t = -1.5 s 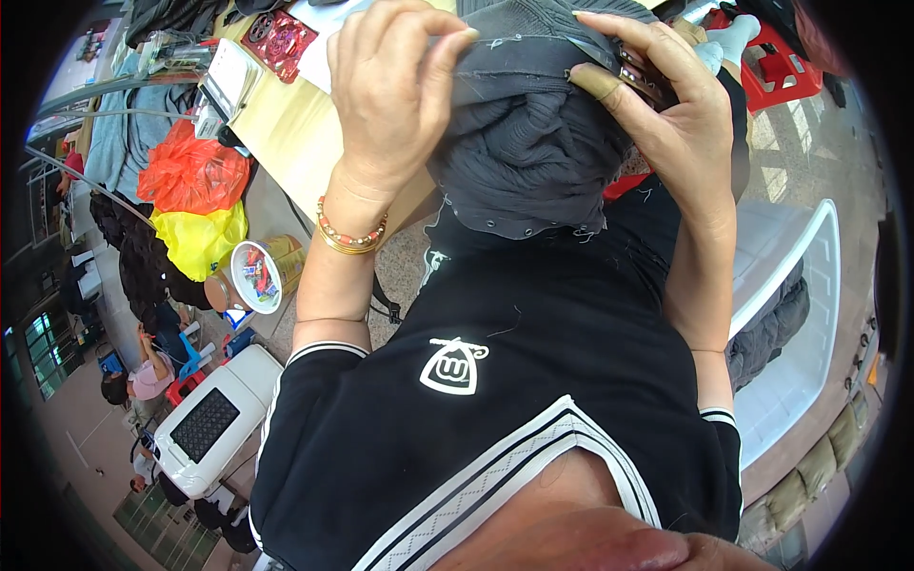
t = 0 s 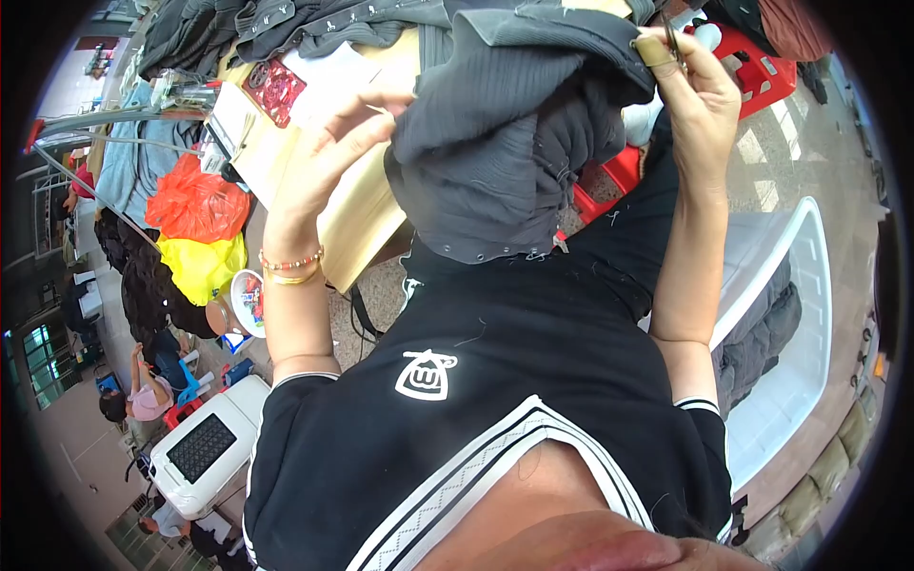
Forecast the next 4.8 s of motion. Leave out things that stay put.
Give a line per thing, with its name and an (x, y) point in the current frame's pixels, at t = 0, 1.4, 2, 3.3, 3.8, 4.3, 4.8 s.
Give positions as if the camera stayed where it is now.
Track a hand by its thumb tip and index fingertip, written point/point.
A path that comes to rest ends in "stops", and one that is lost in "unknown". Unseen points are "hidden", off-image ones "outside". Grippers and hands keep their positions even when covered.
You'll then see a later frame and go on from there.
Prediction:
grey ribbed long-sleeve top: (507, 128) (650, 32) (750, 254) outside outside stops
grey ribbed top with metal hooks: (321, 20) (321, 20) (321, 20) (321, 20) (321, 20) outside outside
black thread snips: (671, 43) (845, 174) (866, 381) (788, 249) (770, 228) (726, 134) (648, 41)
right hand: (649, 48)/(644, 28) (822, 132)/(821, 115) unknown

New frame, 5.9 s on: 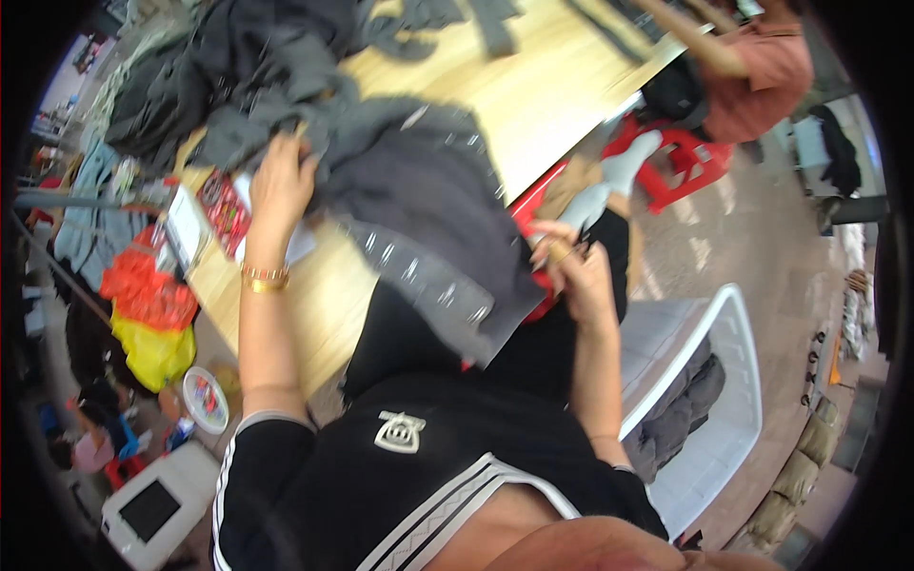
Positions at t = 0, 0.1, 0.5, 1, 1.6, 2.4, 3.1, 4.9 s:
grey ribbed top with metal hooks: (421, 214) (423, 214) (432, 208) (507, 255) (491, 247) (437, 236) (495, 286) (437, 192)
black thread snips: (576, 254) (578, 245) (584, 239) (554, 168) (722, 199) (615, 298) (566, 303) (755, 297)
left hand: (306, 163)/(302, 151) (305, 176)/(303, 157) (294, 175)/(296, 167) (425, 129)/(431, 122) (380, 187)/(393, 138) (197, 166)/(199, 146) (329, 215)/(334, 177) unknown
right hand: (553, 246)/(536, 230) (549, 246)/(534, 228) (549, 242)/(534, 224) (510, 169)/(497, 122) (679, 153)/(672, 114) (570, 288)/(567, 264) (513, 315)/(518, 261) (762, 295)/(767, 288)

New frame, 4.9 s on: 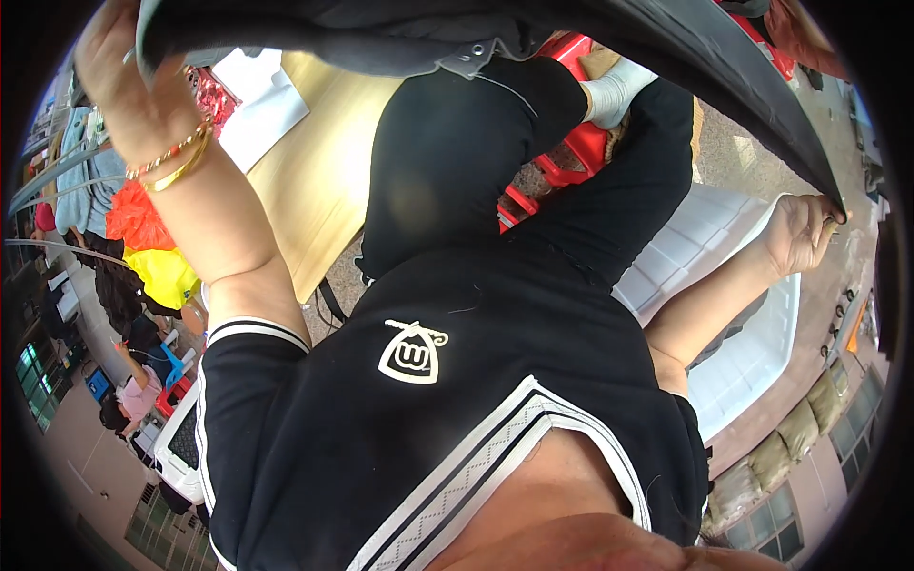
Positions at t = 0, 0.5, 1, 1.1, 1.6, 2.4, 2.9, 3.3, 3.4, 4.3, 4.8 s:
grey ribbed top with metal hooks: (457, 26) (501, 103) (476, 121) (476, 121) (476, 121) (475, 124) (470, 132) (470, 132) (470, 132) (472, 129) (459, 138)
black thread snips: (833, 221) (763, 181) (688, 121) (667, 125) (592, 129) (497, 148) (578, 116) (619, 128) (617, 132) (521, 144) (512, 145)
right hand: (839, 223)/(845, 217) (764, 172)/(766, 153) (651, 124)/(652, 92) (625, 127)/(628, 83) (563, 152)/(570, 80) (520, 168)/(485, 128) (566, 134)/(562, 88) (591, 139)/(600, 97) (586, 143)/(593, 99) (519, 169)/(504, 119) (515, 169)/(493, 121)

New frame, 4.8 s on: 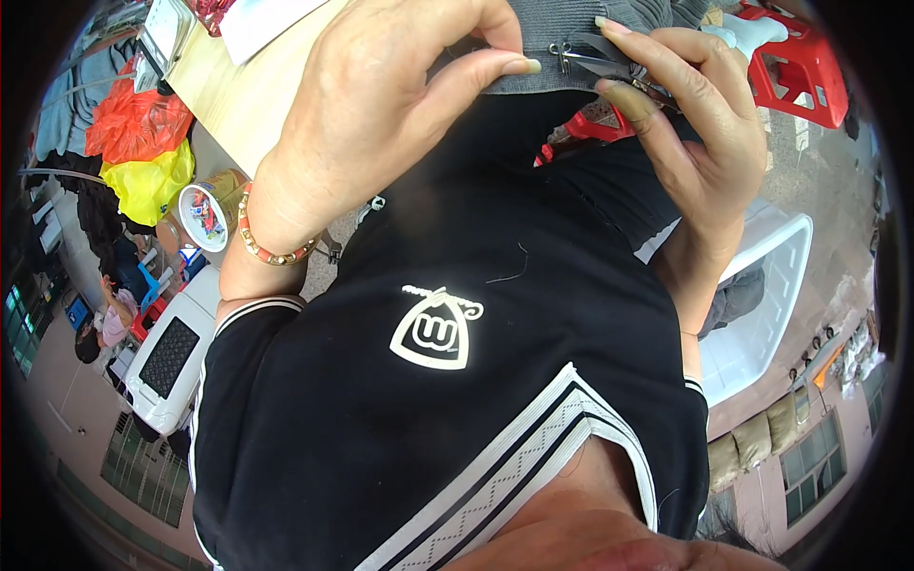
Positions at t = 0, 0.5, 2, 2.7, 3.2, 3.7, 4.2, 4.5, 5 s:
grey ribbed top with metal hooks: (560, 36) (556, 37) (561, 35) (569, 41) (559, 48) (538, 43) (543, 31) (588, 43) (618, 38)
black thread snips: (614, 66) (606, 64) (589, 62) (601, 62) (594, 67) (544, 78) (526, 70) (630, 135) (644, 111)
left hand: (544, 58)/(524, 41) (488, 42)/(479, 13) (509, 67)/(510, 32) (524, 65)/(536, 48) (506, 78)/(508, 64) (472, 64)/(477, 46) (445, 63)/(451, 47) (487, 53)/(489, 29) (542, 51)/(553, 16)
right hand: (604, 95)/(607, 30) (601, 97)/(599, 34) (581, 91)/(588, 33) (577, 90)/(600, 20) (595, 94)/(592, 43) (565, 116)/(543, 56) (553, 109)/(527, 54) (623, 169)/(630, 101) (624, 140)/(644, 79)

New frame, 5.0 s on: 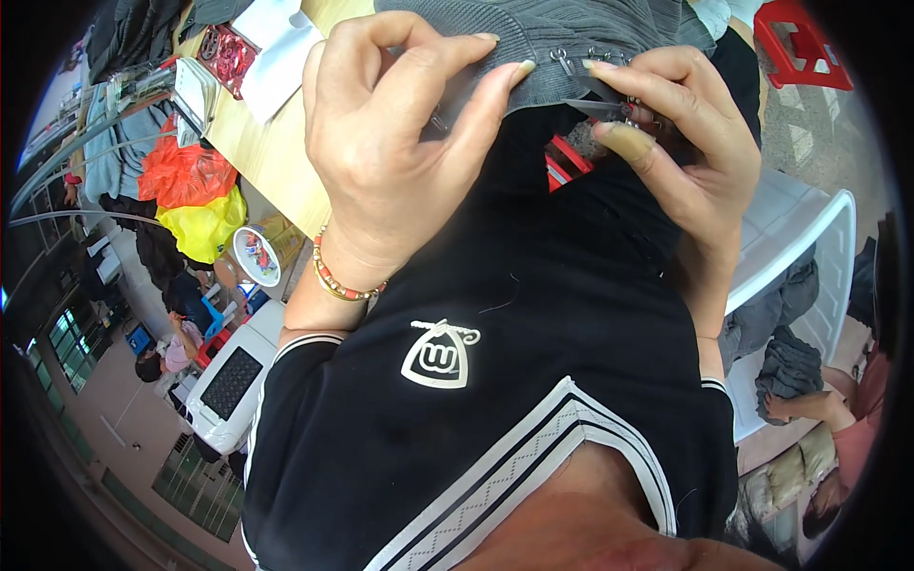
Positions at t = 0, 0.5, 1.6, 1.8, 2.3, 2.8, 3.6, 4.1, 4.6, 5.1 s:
grey ribbed top with metal hooks: (550, 40) (542, 44) (557, 43) (536, 62) (490, 68) (495, 57) (500, 68) (507, 67) stops
black thread snips: (611, 107) (593, 100) (568, 86) (650, 84) (621, 76) (590, 84) (559, 89) (551, 88) (550, 87) (553, 95)
left hand: (494, 75)/(482, 40) (487, 80)/(496, 63) (530, 109)/(515, 83) (484, 89)/(463, 42) (367, 67)/(354, 48) (417, 90)/(404, 46) (444, 77)/(450, 61) (451, 74)/(464, 55) (448, 68)/(471, 46) (447, 76)/(473, 60)
right hand: (602, 143)/(598, 73) (590, 132)/(588, 70) (577, 123)/(576, 60) (603, 91)/(610, 41) (597, 96)/(600, 40) (574, 111)/(579, 51) (566, 119)/(552, 60) (566, 114)/(537, 61) (567, 111)/(536, 57) (570, 121)/(542, 68)

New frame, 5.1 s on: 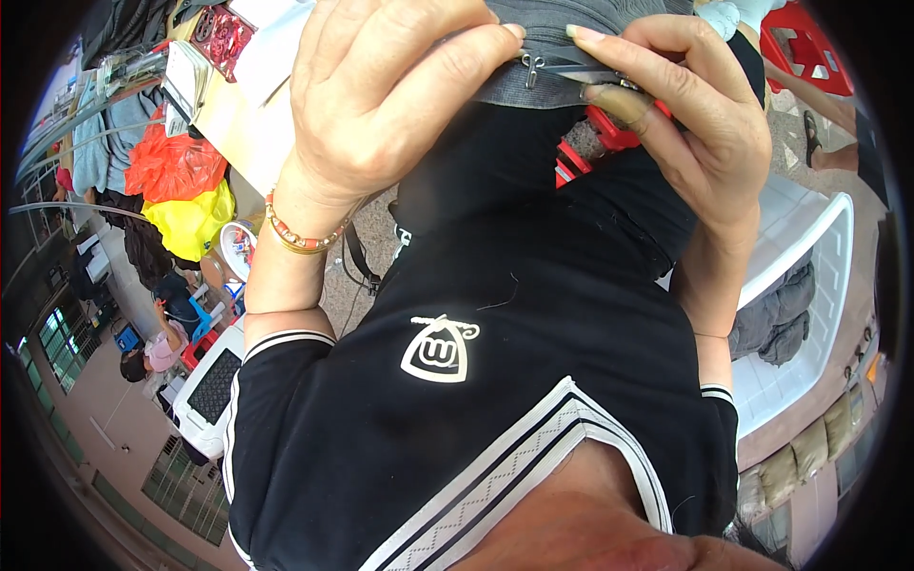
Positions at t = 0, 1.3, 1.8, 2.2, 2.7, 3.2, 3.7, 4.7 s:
grey ribbed top with metal hooks: (546, 40) (543, 49) (596, 57) (593, 56) (581, 47) (564, 56) (516, 42) (510, 46)
black thread snips: (588, 74) (695, 89) (672, 106) (658, 111) (605, 95) (711, 104) (654, 62) (574, 67)
left hand: (473, 46)/(507, 28) (518, 224)/(495, 182) (522, 71)/(558, 41) (517, 64)/(538, 59) (552, 99)/(555, 88) (496, 66)/(481, 15) (382, 25)/(379, 17) (497, 64)/(487, 33)
right hand: (603, 104)/(581, 43) (653, 90)/(665, 40) (636, 114)/(651, 57) (629, 123)/(643, 67) (613, 119)/(620, 62) (665, 90)/(681, 51) (630, 71)/(639, 26) (586, 102)/(568, 37)

